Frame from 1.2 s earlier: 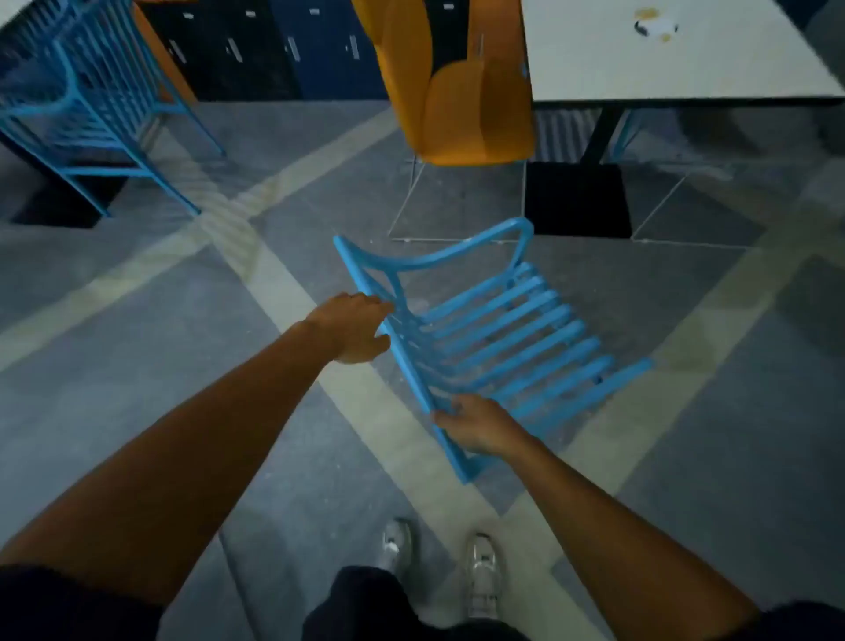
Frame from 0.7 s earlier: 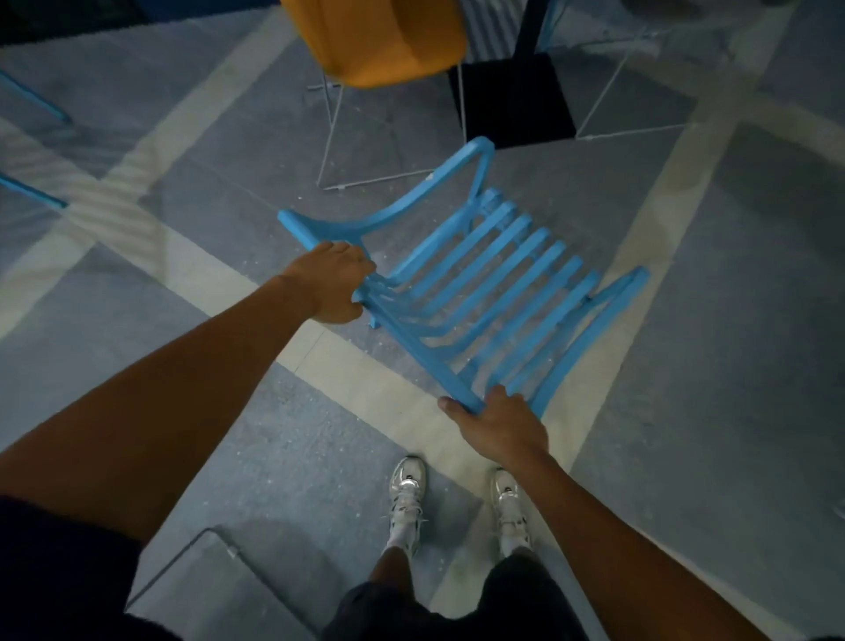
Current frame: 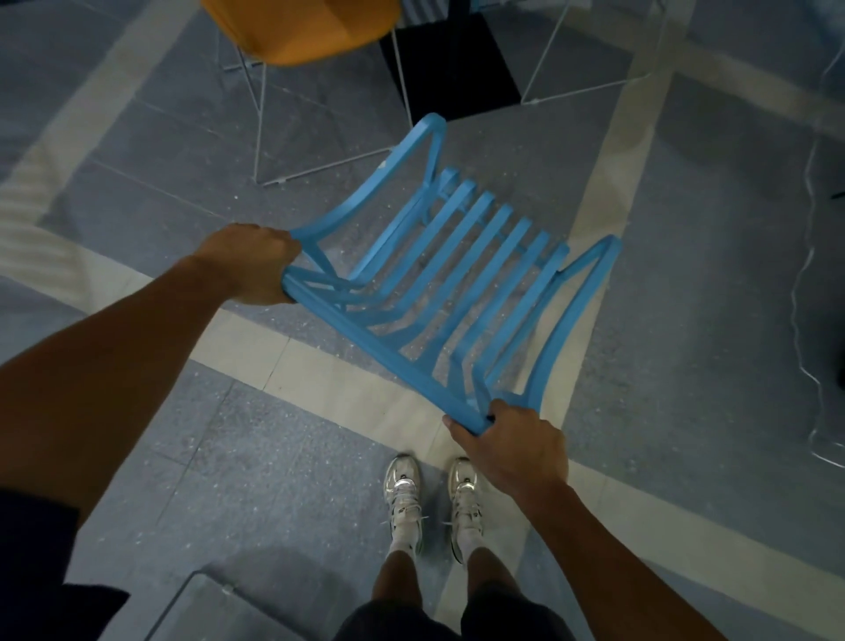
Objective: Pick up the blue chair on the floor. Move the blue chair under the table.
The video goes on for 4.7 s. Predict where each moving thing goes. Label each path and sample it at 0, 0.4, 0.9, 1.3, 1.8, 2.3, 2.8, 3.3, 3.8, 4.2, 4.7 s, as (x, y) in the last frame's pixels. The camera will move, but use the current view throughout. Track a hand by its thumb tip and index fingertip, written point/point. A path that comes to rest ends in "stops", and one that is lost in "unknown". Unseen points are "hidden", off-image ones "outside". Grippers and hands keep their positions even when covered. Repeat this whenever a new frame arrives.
blue slatted armchair: (442, 284) (470, 286) (536, 294) (640, 287) (698, 252) (739, 219) (804, 228) (807, 237) (806, 225) (787, 190) (739, 126)
left hand: (300, 304)/(282, 271) (322, 315)/(306, 286) (410, 350)/(389, 327) (554, 367)/(524, 351) (640, 334)/(598, 327) (695, 313)/(664, 303) (764, 331)/(736, 327) (750, 318)/(739, 339) (714, 307)/(716, 326) (688, 267)/(688, 285) (638, 194)/(651, 210)
right hand: (445, 422)/(490, 428) (491, 424)/(523, 427) (611, 392)/(628, 428) (741, 363)/(752, 385) (810, 305)/(818, 327) outside outside outside outside outside (842, 142)/outside

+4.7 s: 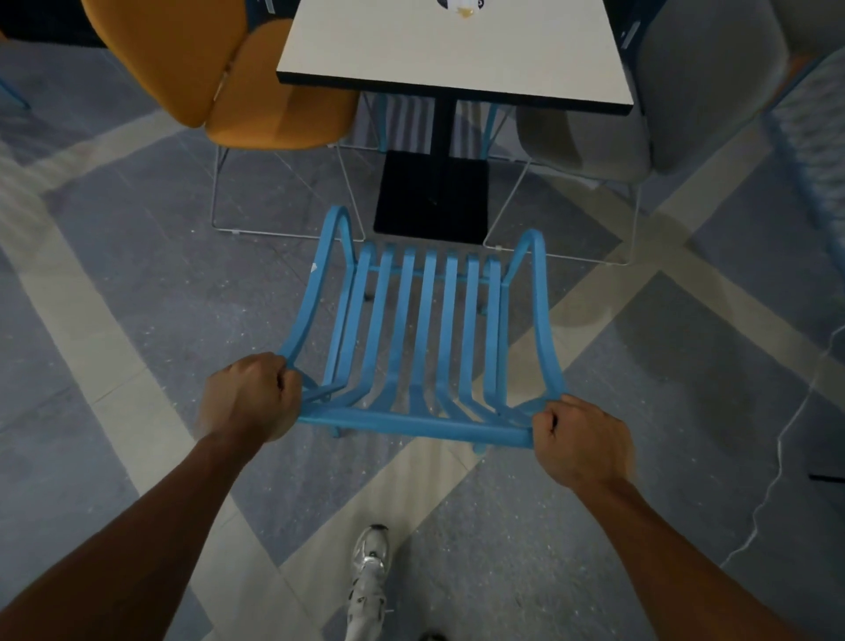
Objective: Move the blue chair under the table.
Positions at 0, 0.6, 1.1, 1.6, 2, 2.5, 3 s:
blue slatted armchair: (421, 344) (417, 241) (431, 187) (433, 171) stops
left hand: (287, 371)/(281, 393) (304, 263)/(298, 284) (325, 212)/(319, 225) (331, 197)/(327, 209) (339, 200)/(334, 221) (339, 195)/(334, 209) (336, 197)/(332, 213)
right hand: (547, 413)/(552, 433) (537, 302)/(539, 321) (538, 243)/(544, 258) (534, 226)/(540, 242) stops

